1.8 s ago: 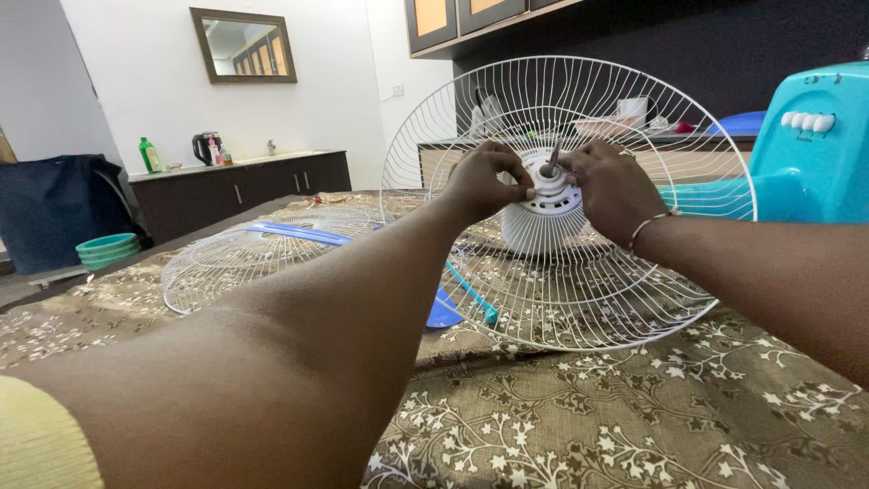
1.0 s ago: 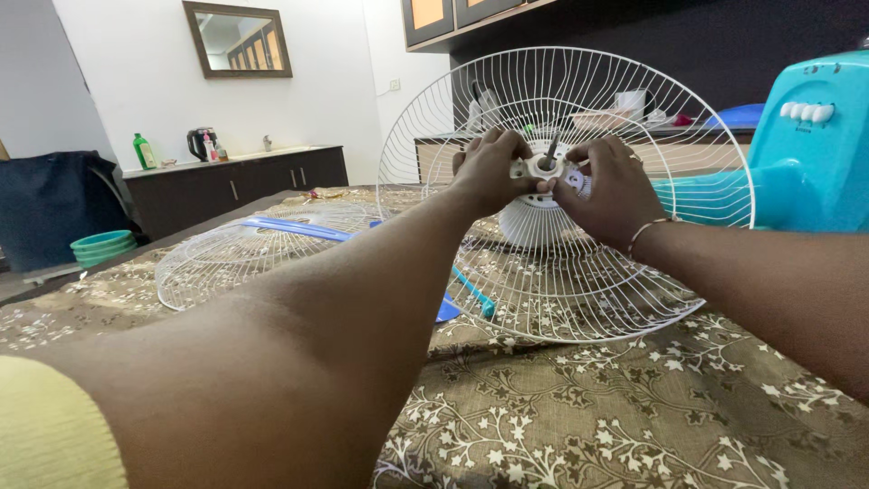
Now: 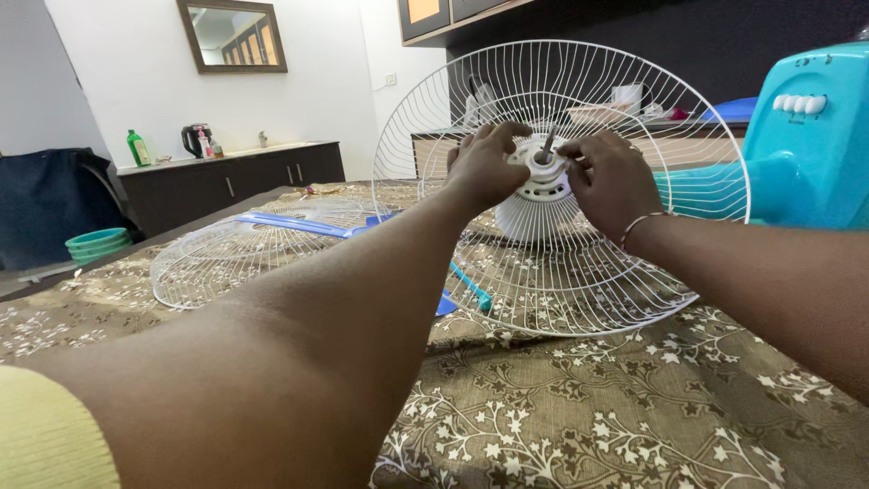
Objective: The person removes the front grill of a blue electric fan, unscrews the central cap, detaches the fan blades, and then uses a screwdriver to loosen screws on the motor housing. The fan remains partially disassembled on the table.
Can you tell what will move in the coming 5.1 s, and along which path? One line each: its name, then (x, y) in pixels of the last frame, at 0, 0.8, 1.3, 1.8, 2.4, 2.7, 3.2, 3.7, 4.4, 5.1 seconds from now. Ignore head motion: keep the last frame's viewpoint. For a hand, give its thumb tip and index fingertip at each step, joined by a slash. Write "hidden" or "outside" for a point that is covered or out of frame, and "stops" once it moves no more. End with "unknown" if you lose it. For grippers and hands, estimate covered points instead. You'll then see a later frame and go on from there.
left hand: (520, 177)/(527, 140) (518, 168)/(514, 168) (516, 170)/(535, 138) (520, 169)/(526, 152) (517, 168)/(518, 167) (519, 175)/(528, 150) (517, 172)/(517, 162) (522, 175)/(527, 141) (518, 176)/(516, 172) (527, 177)/(526, 148)
right hand: (569, 169)/(569, 159) (558, 177)/(566, 156) (568, 169)/(568, 158) (569, 162)/(573, 159) (563, 175)/(565, 151) (572, 162)/(573, 158) (558, 184)/(579, 160) (569, 163)/(570, 155) (561, 174)/(565, 155) (566, 167)/(569, 158)

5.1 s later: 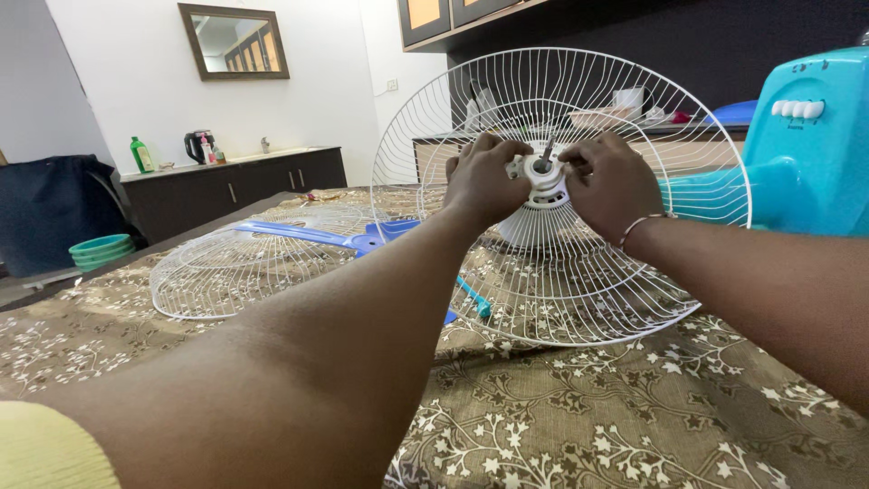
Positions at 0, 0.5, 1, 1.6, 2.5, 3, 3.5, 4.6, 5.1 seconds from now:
left hand: (526, 183)/(525, 154) (516, 181)/(515, 177) (521, 184)/(518, 164) (513, 181)/(522, 152) (517, 179)/(524, 159) (513, 180)/(520, 177) (516, 179)/(521, 159) (518, 182)/(529, 156) (514, 183)/(521, 179)

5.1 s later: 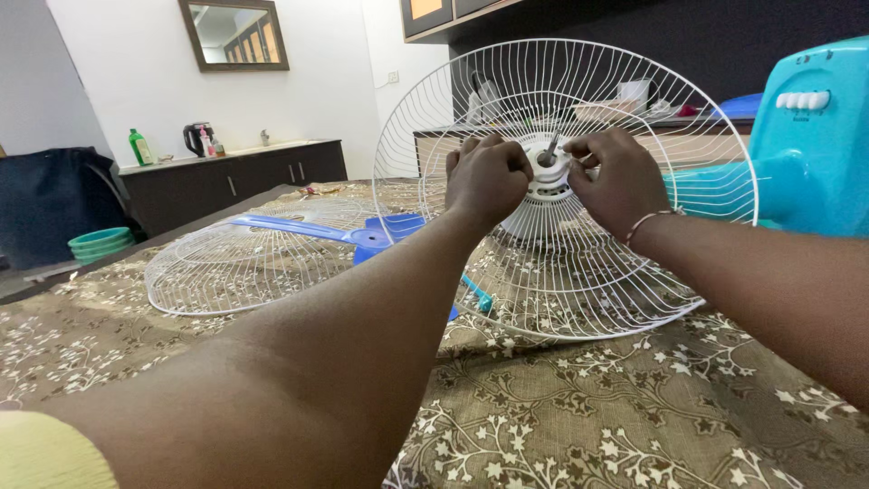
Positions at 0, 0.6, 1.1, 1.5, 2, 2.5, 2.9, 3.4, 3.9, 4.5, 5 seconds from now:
left hand: (514, 179)/(521, 176) (511, 178)/(518, 171) (513, 176)/(526, 124) (520, 173)/(533, 136) (515, 175)/(520, 164) (514, 183)/(519, 139) (520, 176)/(522, 147) (543, 187)/(516, 160) (558, 180)/(515, 149) (560, 196)/(520, 160) (556, 197)/(525, 134)
right hand: (570, 167)/(572, 154) (552, 183)/(569, 156) (571, 174)/(570, 157) (568, 172)/(563, 157) (563, 182)/(571, 156) (574, 160)/(564, 150) (540, 180)/(562, 146) (544, 155)/(554, 154) (541, 150)/(550, 148) (545, 148)/(558, 149) (540, 147)/(555, 143)

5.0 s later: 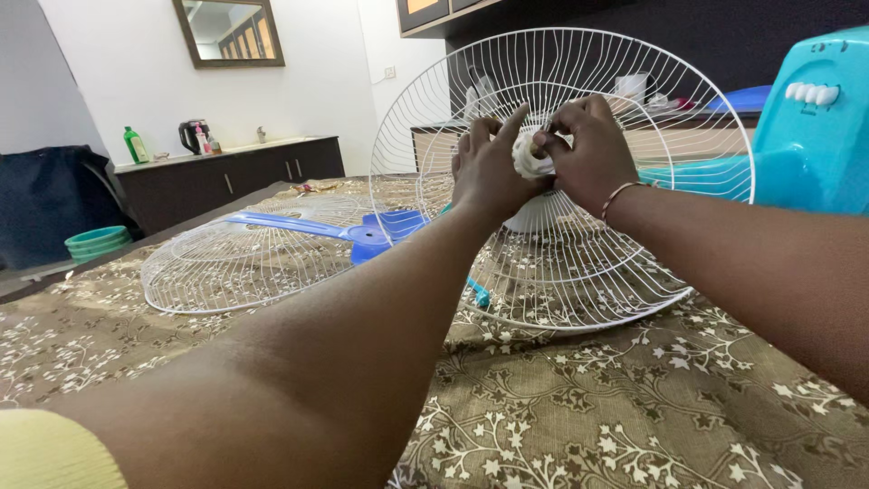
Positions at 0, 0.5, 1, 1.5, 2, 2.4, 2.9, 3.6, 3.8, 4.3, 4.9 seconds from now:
white wire rear fan grill: (546, 170) (546, 170) (546, 170) (545, 166) (545, 166) (550, 172) (549, 183) (546, 200) (547, 203) (538, 215) (520, 204)
white plastic lock nut: (535, 155) (531, 152) (533, 142) (537, 133) (574, 126) (713, 147) (762, 173) (781, 186) (781, 193) (776, 190) hidden
turquoise fan body with white motor: (741, 178) (741, 178) (741, 178) (737, 167) (731, 176) (703, 187) (726, 187) (723, 190) (721, 192) (714, 194) (731, 193)
left hand: (555, 188)/(523, 124) (560, 173)/(522, 138) (548, 159)/(529, 124) (551, 155)/(516, 131) (552, 151)/(541, 135) (547, 150)/(551, 149) (551, 169)/(546, 167) (545, 197)/(542, 193) (545, 203)/(542, 197) (537, 218)/(534, 213) (390, 167)/(350, 149)
right hand: (538, 138)/(553, 133) (541, 139)/(552, 137) (537, 132)/(549, 130) (539, 132)/(549, 126) (584, 117)/(591, 110) (743, 142)/(721, 146) (722, 183)/(732, 198) (740, 201)/(747, 187) (740, 209)/(748, 204) (737, 204)/(740, 201) (728, 197)/(728, 195)

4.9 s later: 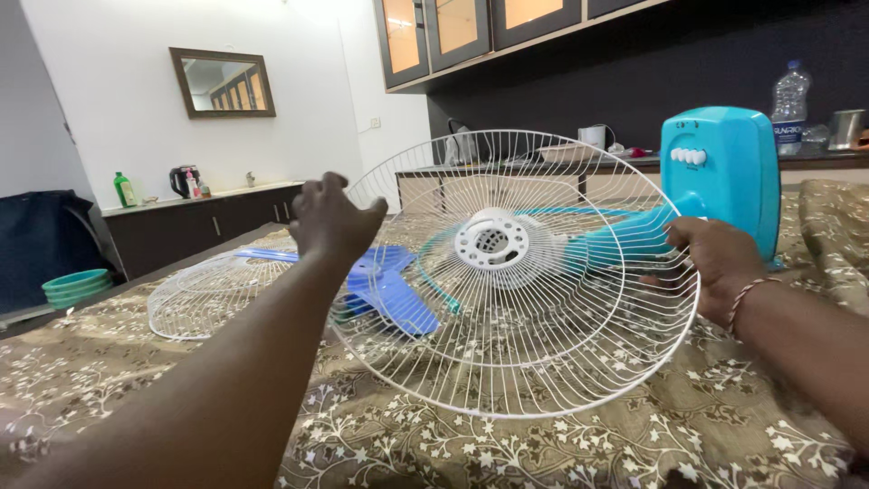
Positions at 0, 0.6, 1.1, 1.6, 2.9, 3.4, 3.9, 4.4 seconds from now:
white wire rear fan grill: (493, 242) (406, 235) (248, 254) (255, 255) stops
white plastic lock nut: hidden hidden hidden (563, 282) (344, 316) hidden hidden hidden
left hand: (381, 211)/(346, 195) (259, 257)/(276, 269) (199, 261)/(217, 279) (289, 272)/(260, 300) (341, 310)/(309, 302) (352, 311)/(327, 305) (365, 319)/(357, 309) (365, 307)/(346, 303)
right hand: (669, 235)/(670, 233) (621, 201)/(611, 221) (596, 249)/(592, 270) (541, 292)/(571, 261) (499, 312)/(506, 307) (536, 277)/(535, 281) (537, 280)/(526, 280) (536, 287)/(529, 278)

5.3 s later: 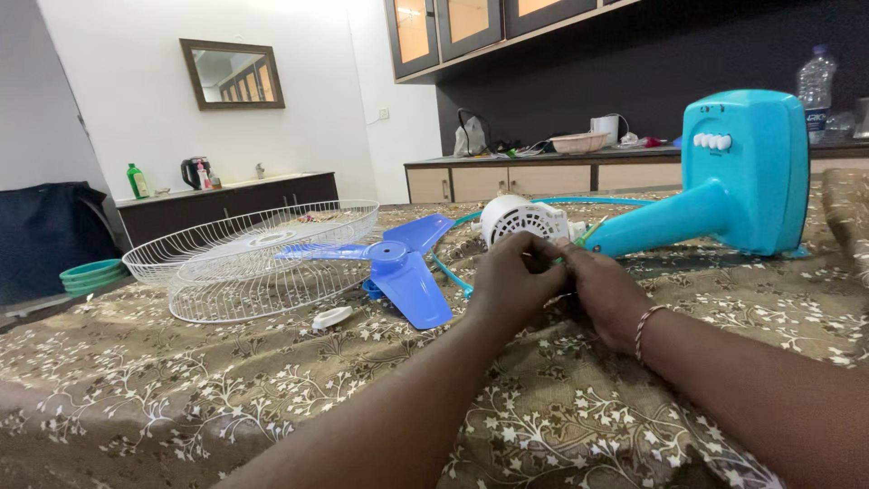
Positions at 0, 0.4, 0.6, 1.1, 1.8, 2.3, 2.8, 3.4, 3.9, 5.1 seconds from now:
small green-handled screwdriver: (576, 244) (568, 256) (562, 258) (557, 253) (568, 255) (566, 253) (567, 255) (590, 255) (569, 257) (585, 254)
left hand: (563, 264)/(548, 258) (527, 246)/(512, 235) (547, 255)/(537, 236) (540, 246)/(546, 246) (535, 242)/(520, 247) (540, 246)/(521, 239) (546, 249)/(523, 240) stops
right hand: (568, 244)/(543, 259) (568, 254)/(565, 266) (564, 255)/(559, 268) (565, 253)/(559, 265) (574, 249)/(574, 263) (574, 255)/(581, 250) (578, 251)/(578, 254) (599, 255)/(604, 269) (584, 253)/(581, 275) (567, 254)/(568, 244)

